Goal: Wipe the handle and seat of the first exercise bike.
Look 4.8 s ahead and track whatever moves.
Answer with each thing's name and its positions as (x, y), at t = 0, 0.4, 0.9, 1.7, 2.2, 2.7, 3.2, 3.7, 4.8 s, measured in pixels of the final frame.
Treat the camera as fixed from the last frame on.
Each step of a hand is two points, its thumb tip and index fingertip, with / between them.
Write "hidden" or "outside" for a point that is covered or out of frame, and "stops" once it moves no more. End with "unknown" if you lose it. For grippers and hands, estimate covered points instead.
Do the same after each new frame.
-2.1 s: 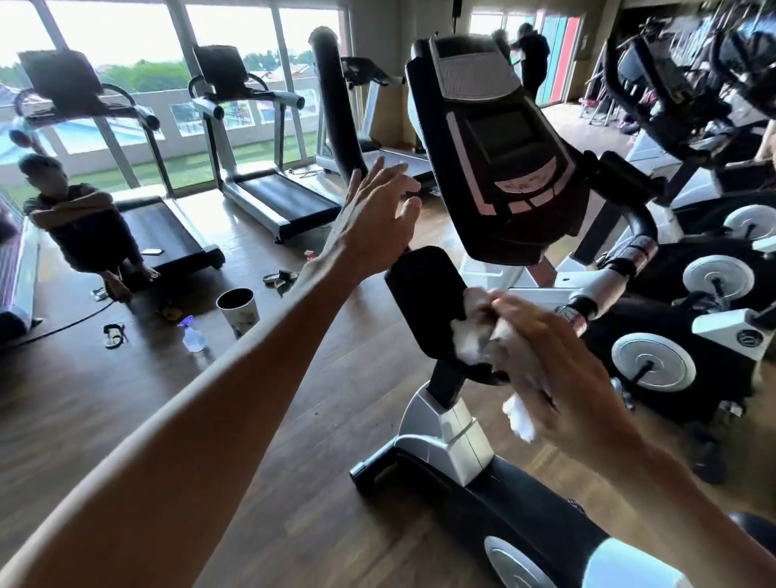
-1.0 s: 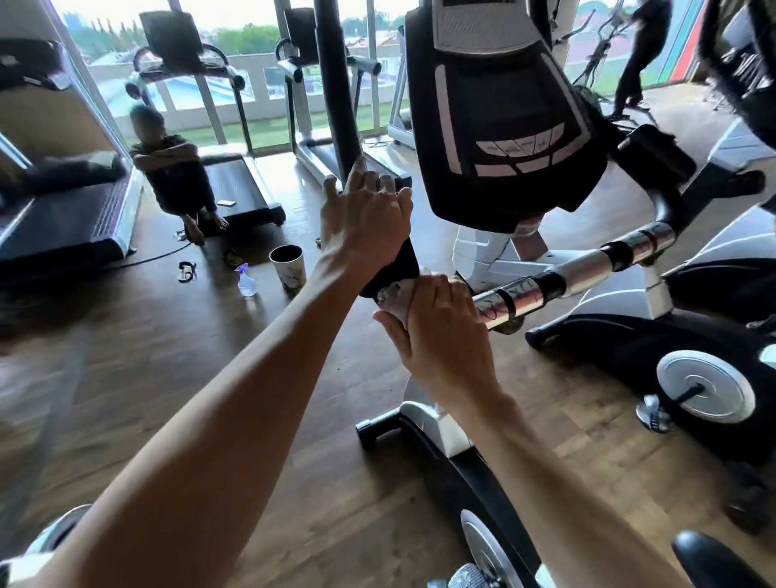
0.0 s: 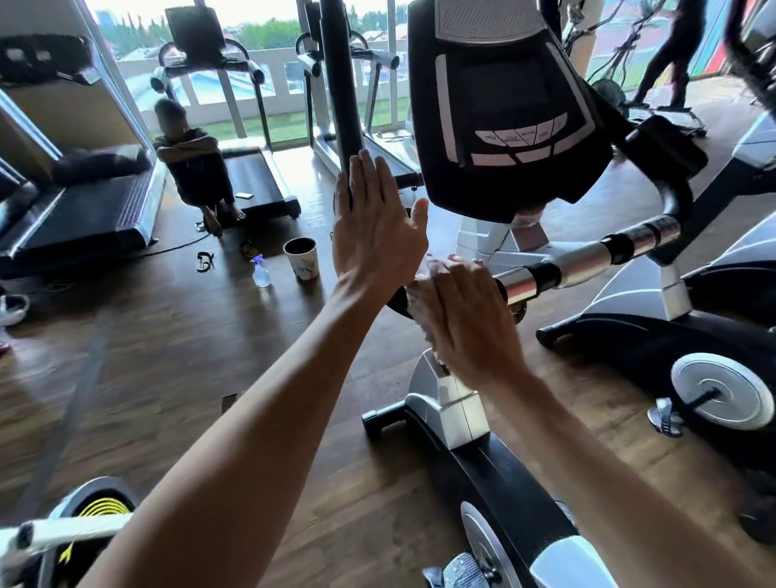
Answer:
grey-white cleaning cloth: (420, 295) (437, 306) (446, 297) (485, 267) (500, 265) (500, 263) (496, 266) (442, 284) (258, 328)
left hand: (417, 199)/(370, 155) (416, 201)/(371, 157) (421, 208)/(377, 159) (415, 211)/(378, 160) (444, 252)/(399, 198) (438, 252)/(400, 198) (420, 249)/(396, 198) (401, 222)/(388, 176) (221, 303)/(230, 288)
right hand: (427, 290)/(432, 271) (440, 312)/(447, 273) (458, 273)/(464, 271) (488, 243)/(496, 264) (506, 261)/(503, 257) (504, 253)/(502, 259) (491, 261)/(494, 270) (432, 276)/(448, 288) (252, 307)/(263, 305)

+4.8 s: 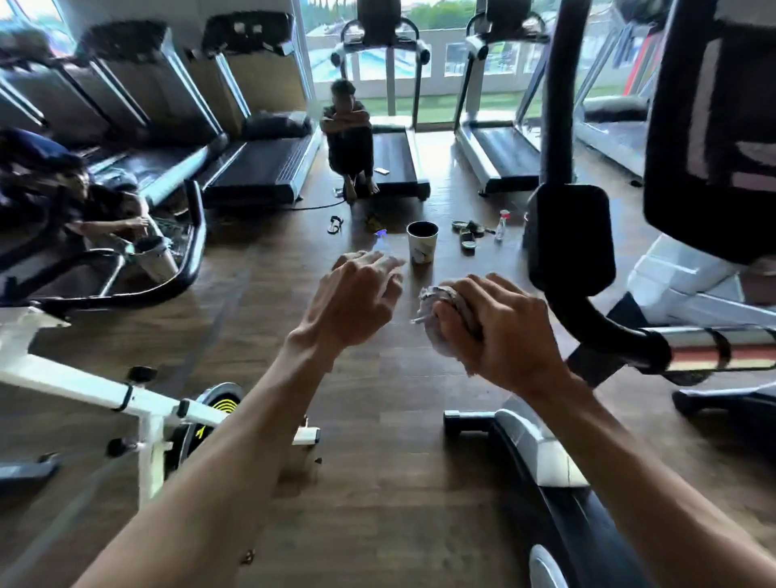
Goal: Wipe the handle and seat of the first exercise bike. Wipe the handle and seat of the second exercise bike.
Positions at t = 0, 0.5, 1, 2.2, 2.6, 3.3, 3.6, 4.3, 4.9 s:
grey-white cleaning cloth: (439, 315) (368, 255) (448, 176) outside outside outside outside outside outside
left hand: (396, 277)/(402, 264) (344, 223)/(343, 229) (439, 165)/(437, 174) outside outside outside outside outside outside
right hand: (445, 294)/(444, 293) (373, 218)/(386, 236) (458, 152)/(465, 171) outside outside outside outside outside outside

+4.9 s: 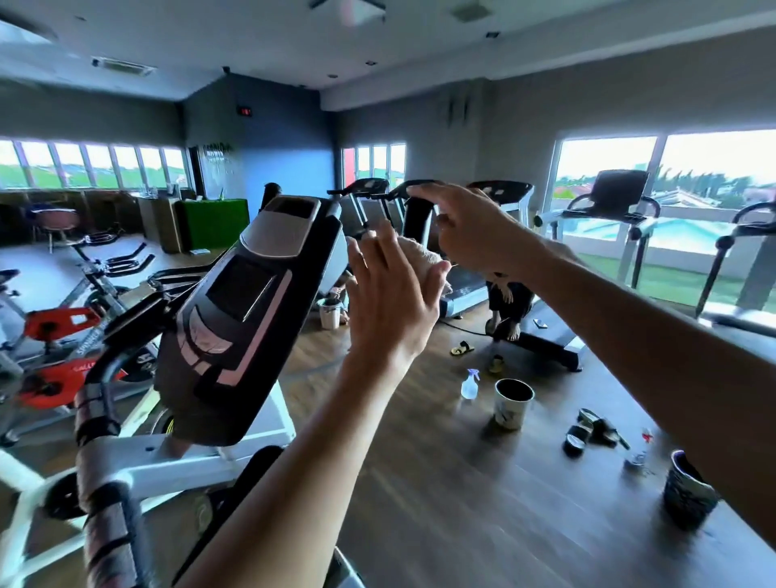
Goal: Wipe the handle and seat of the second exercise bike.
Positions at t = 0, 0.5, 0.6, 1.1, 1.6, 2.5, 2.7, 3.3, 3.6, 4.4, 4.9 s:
grey-white cleaning cloth: (418, 258) (409, 247) (414, 254) (415, 253) (420, 248) (422, 260) (435, 219) (425, 253) (423, 249) (413, 246) (416, 257)
left hand: (439, 257)/(385, 228) (434, 251)/(394, 247) (436, 252)/(391, 240) (438, 263)/(393, 246) (435, 254)/(396, 233) (434, 277)/(382, 245) (440, 225)/(392, 201) (444, 258)/(398, 228) (435, 250)/(402, 216) (409, 247)/(439, 220) (410, 248)/(447, 220)
right hand: (451, 217)/(414, 186) (462, 218)/(416, 196) (462, 222)/(412, 194) (448, 231)/(414, 187) (453, 225)/(412, 191) (471, 231)/(417, 189) (472, 232)/(420, 196) (435, 208)/(402, 196) (423, 205)/(407, 194) (405, 199)/(420, 190) (393, 203)/(417, 194)

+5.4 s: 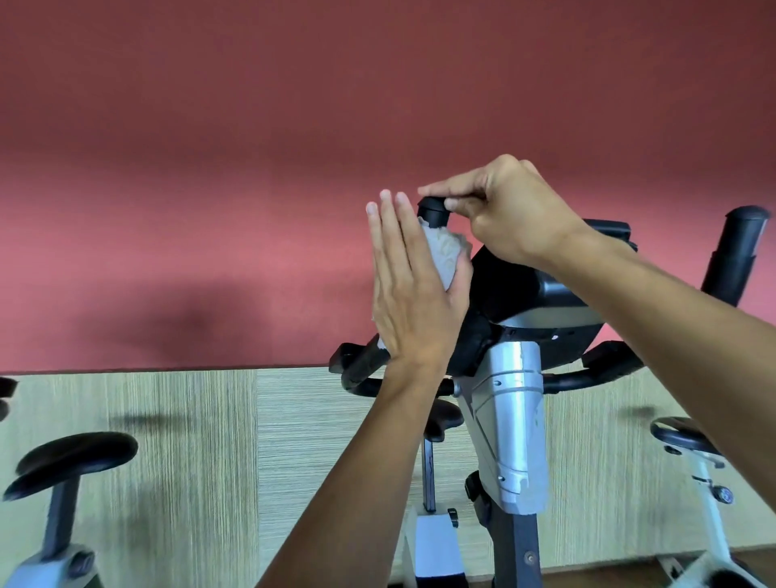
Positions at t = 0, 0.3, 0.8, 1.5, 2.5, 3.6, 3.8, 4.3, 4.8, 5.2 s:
grey-white cleaning cloth: (444, 252) (426, 302) (411, 329) (415, 314) (388, 361) (362, 387) (365, 385) (406, 399) (421, 392) (429, 392)
left hand: (455, 241)/(389, 203) (444, 293)/(384, 254) (431, 327)/(381, 275) (440, 326)/(398, 272) (397, 363)/(349, 327) (367, 377)/(331, 366) (369, 377)/(334, 370) (410, 399)/(402, 374) (422, 392)/(414, 372) (423, 392)/(419, 369)
right hand: (457, 201)/(422, 194) (457, 202)/(420, 195) (443, 231)/(414, 214) (436, 294)/(410, 264) (374, 349)/(363, 317) (370, 371)/(373, 350) (368, 373)/(369, 348) (435, 403)/(435, 383) (452, 401)/(450, 382) (450, 405)/(447, 380)

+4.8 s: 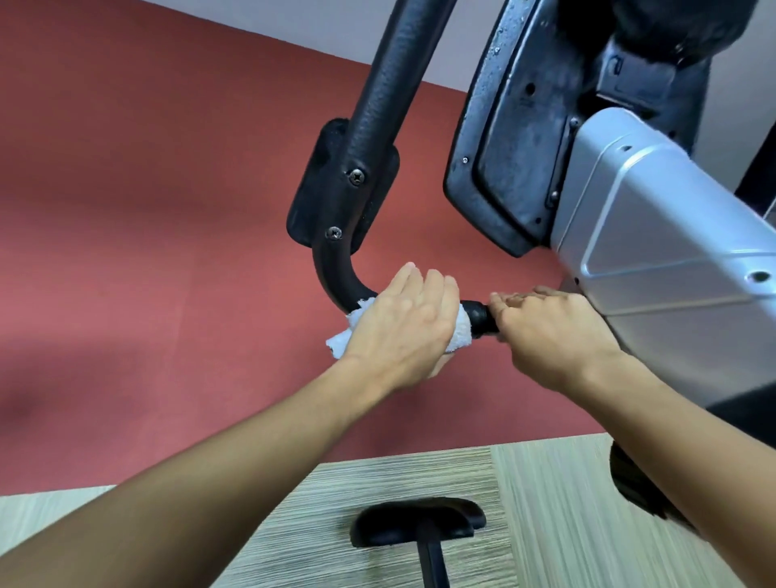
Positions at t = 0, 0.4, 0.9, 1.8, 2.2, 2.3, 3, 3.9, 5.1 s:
grey-white cleaning cloth: (451, 327) (464, 328) (446, 322) (474, 321) (388, 331) (392, 334) outside outside outside
left hand: (452, 332)/(436, 281) (451, 341)/(444, 276) (436, 336)/(419, 272) (472, 326)/(440, 281) (486, 323)/(449, 308) (496, 324)/(459, 306) outside outside outside
right hand: (513, 322)/(498, 296) (510, 332)/(498, 277) (511, 335)/(499, 278) (530, 335)/(508, 278) (534, 348)/(513, 279) (549, 359)/(533, 285) outside outside outside

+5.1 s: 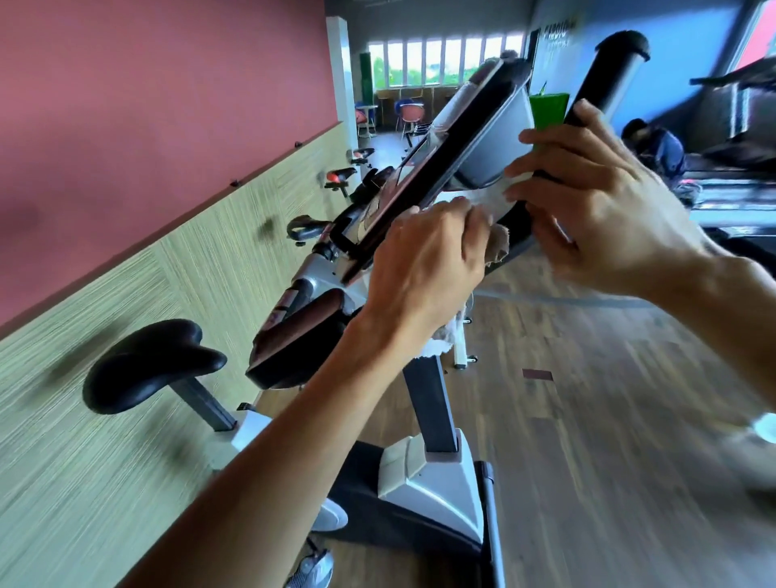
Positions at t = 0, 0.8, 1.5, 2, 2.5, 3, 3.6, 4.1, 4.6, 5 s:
grey-white cleaning cloth: (451, 318) (444, 281) (439, 250) (367, 290) (321, 328) (310, 327) (324, 320) (343, 331) (342, 318) (267, 324)
left hand: (484, 207)/(468, 239) (508, 197)/(492, 219) (434, 231)/(420, 258) (359, 257)/(383, 273) (303, 317)/(338, 278) (284, 323)/(331, 281) (291, 306)/(343, 284) (373, 282)/(374, 298) (322, 297)/(354, 285) (256, 319)/(282, 310)
right hand: (535, 191)/(517, 187) (543, 197)/(518, 174) (538, 207)/(507, 192) (426, 249)/(421, 243) (420, 261)/(433, 242) (419, 259)/(432, 243) (432, 268)/(451, 244) (427, 267)/(439, 247) (406, 272)/(421, 269) (303, 267)/(317, 266)

